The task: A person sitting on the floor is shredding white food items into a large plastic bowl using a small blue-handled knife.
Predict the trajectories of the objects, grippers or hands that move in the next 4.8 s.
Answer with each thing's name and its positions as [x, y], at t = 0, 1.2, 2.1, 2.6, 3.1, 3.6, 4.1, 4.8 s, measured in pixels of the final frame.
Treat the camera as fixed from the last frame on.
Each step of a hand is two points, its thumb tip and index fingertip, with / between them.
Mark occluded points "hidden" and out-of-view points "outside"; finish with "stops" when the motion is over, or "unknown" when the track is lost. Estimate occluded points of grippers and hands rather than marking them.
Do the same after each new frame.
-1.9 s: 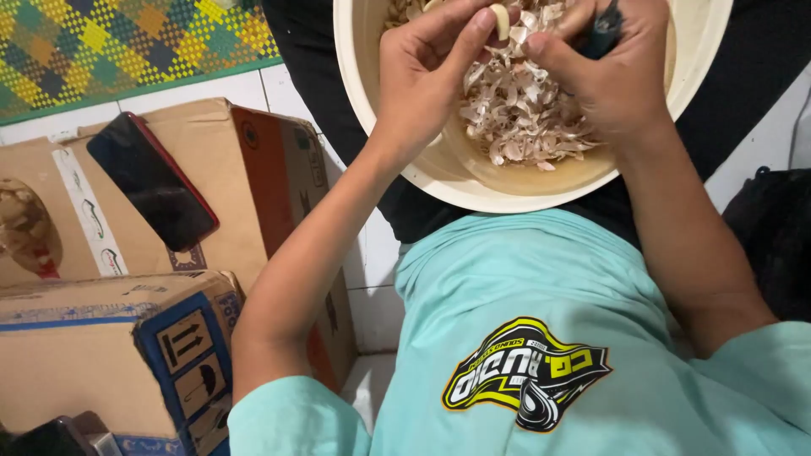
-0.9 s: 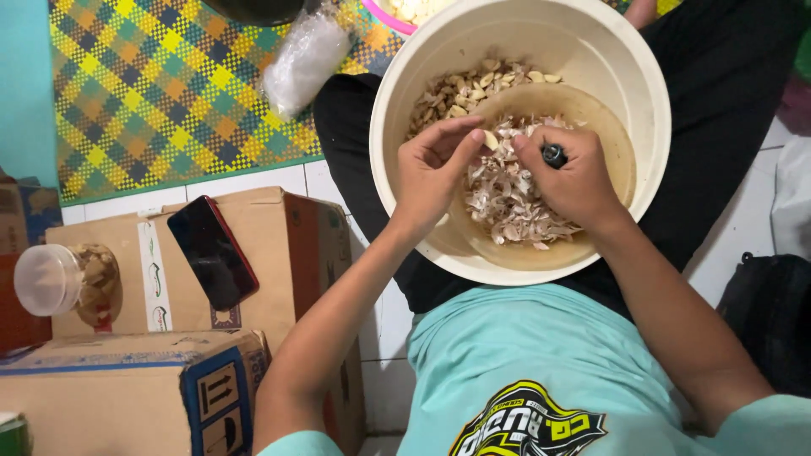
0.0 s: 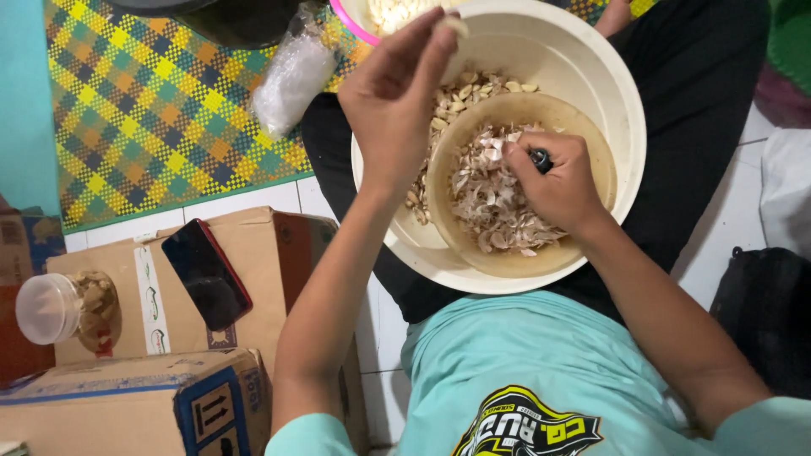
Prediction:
small knife with dark blue handle: [540, 160] [520, 173] [541, 151] [544, 152] [535, 159] [534, 165] [537, 168] [521, 165]
pale garlic clove: hidden hidden hidden hidden [490, 109] [494, 136] [489, 138] [486, 129]
left hand: [448, 38]/[438, 10] [416, 109]/[454, 74] [427, 112]/[438, 95] [437, 110]/[440, 101] [477, 123]/[485, 101] [495, 148]/[496, 139] [484, 134]/[490, 122] [483, 133]/[484, 118]
right hand: [504, 144]/[533, 180] [484, 162]/[498, 186] [511, 128]/[515, 102] [503, 130]/[514, 113] [495, 139]/[512, 111] [489, 153]/[496, 106] [483, 157]/[490, 135] [525, 162]/[509, 123]

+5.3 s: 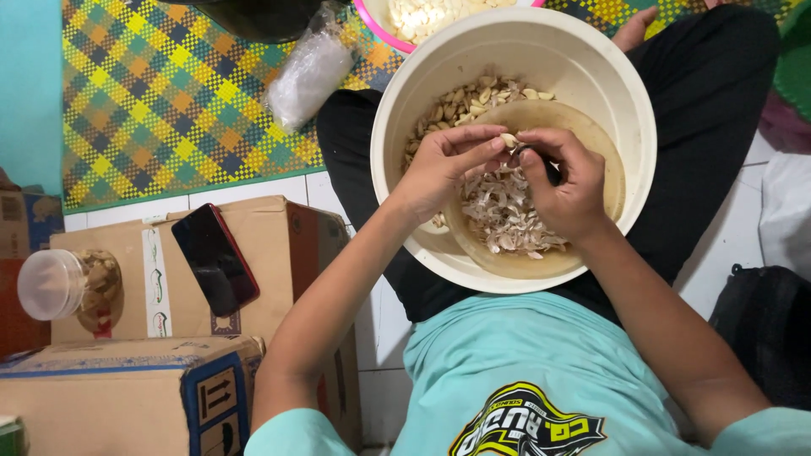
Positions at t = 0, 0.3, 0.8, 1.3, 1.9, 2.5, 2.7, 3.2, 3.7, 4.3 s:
left hand: [506, 144]/[508, 128] [503, 143]/[504, 125] [502, 142]/[504, 124] [505, 146]/[503, 129] [504, 147]/[507, 124] [512, 158]/[510, 115] [500, 151]/[500, 109] [503, 145]/[505, 120] [508, 149]/[509, 118] [511, 154]/[504, 111]
right hand: [525, 149]/[521, 136] [517, 150]/[511, 138] [525, 154]/[527, 121] [512, 150]/[509, 138] [519, 146]/[510, 139] [538, 134]/[528, 123] [522, 147]/[544, 97] [508, 156]/[506, 136] [527, 145]/[528, 117] [510, 146]/[504, 138]

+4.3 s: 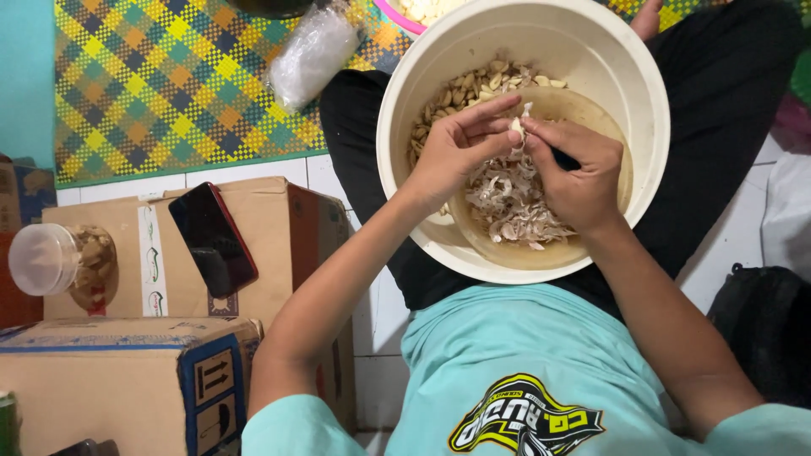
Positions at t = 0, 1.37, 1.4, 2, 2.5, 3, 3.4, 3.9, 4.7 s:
left hand: [525, 140]/[519, 95] [524, 137]/[528, 117] [524, 136]/[528, 116] [528, 135]/[525, 107] [529, 142]/[525, 114] [523, 145]/[523, 119] [517, 140]/[511, 99] [520, 142]/[516, 99] [520, 148]/[521, 97]
right hand: [524, 131]/[519, 122] [545, 118]/[537, 105] [545, 117]/[537, 104] [535, 128]/[528, 110] [533, 128]/[523, 116] [535, 129]/[526, 118] [533, 134]/[530, 105] [529, 130]/[517, 114] [528, 135]/[523, 117]

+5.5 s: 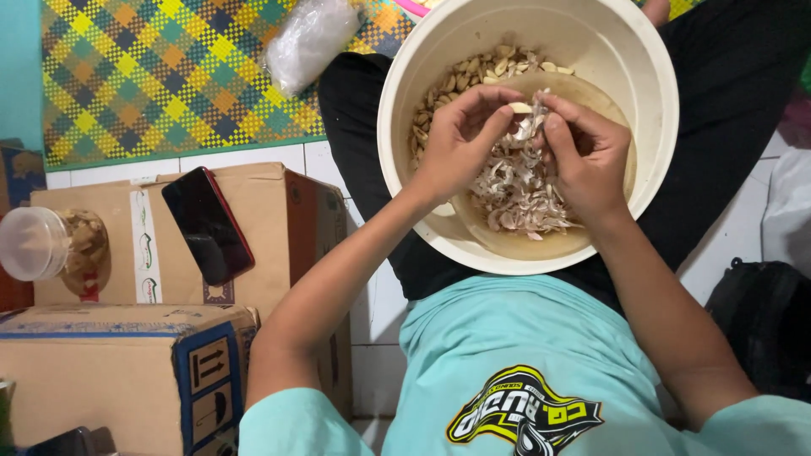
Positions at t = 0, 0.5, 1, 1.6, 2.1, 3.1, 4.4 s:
small knife with dark blue handle: [579, 139] [571, 144] [569, 145] [575, 142] [567, 138] [564, 145] [565, 149]
left hand: [512, 107]/[523, 91] [512, 111]/[525, 98] [520, 119]/[529, 98] [522, 121]/[517, 73] [515, 114]/[516, 76] [525, 127]/[509, 65] [524, 129]/[500, 69]
right hand: [551, 117]/[542, 96] [537, 123]/[533, 99] [533, 121]/[532, 103] [549, 115]/[536, 97] [532, 116]/[535, 100] [533, 126]/[530, 105] [525, 123]/[522, 109]

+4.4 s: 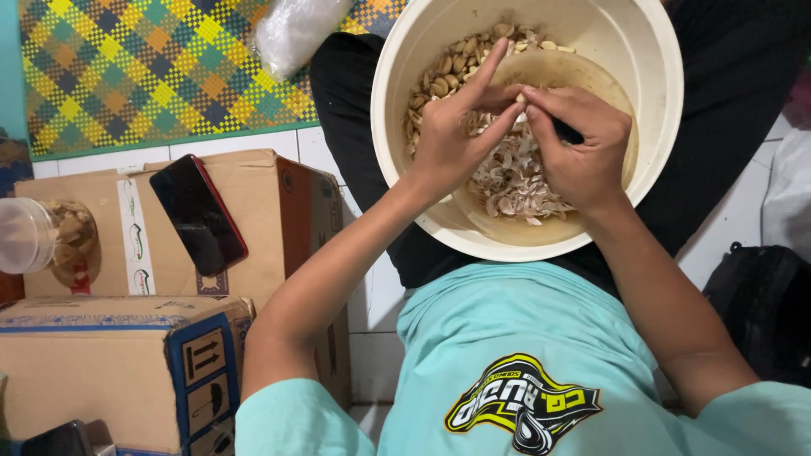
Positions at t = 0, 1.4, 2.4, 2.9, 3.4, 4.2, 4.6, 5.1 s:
left hand: [524, 110]/[500, 45] [521, 105]/[501, 31] [520, 109]/[517, 53] [526, 110]/[521, 62] [519, 112]/[517, 69] [523, 108]/[518, 77] [519, 105]/[526, 78] [525, 112]/[533, 82]
right hand: [525, 104]/[522, 89] [532, 100]/[530, 88] [542, 106]/[541, 85] [533, 108]/[539, 91] [528, 106]/[528, 91] [535, 99]/[531, 82] [543, 95]/[533, 94] [535, 99]/[541, 84]

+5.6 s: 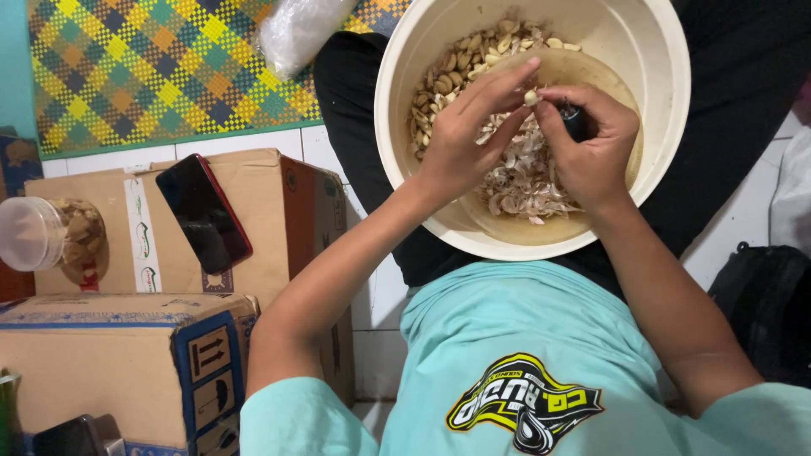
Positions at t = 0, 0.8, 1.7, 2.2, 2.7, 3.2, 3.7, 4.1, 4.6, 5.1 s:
small knife with dark blue handle: [575, 122] [568, 116] [576, 121] [574, 125] [570, 135] [572, 141] [586, 129] [596, 124] [602, 122] [604, 122]
pale garlic clove: [531, 96] [527, 95] [530, 103] [531, 107] [518, 103] [529, 116] [541, 109] [549, 105] [554, 103] [556, 102]
left hand: [529, 110]/[532, 67] [526, 105]/[529, 65] [539, 117]/[519, 114] [534, 115]/[518, 121] [522, 109]/[510, 125] [535, 124]/[517, 134] [543, 124]/[538, 122] [541, 127]/[542, 119] [543, 135]/[517, 148] [540, 133]/[537, 134]
right hand: [537, 99]/[538, 91] [539, 101]/[539, 104] [540, 90]/[539, 87] [540, 107]/[531, 104] [535, 121]/[529, 113] [535, 124]/[532, 123] [558, 102]/[549, 109] [568, 95]/[559, 109] [575, 90]/[567, 115] [576, 89]/[567, 112]

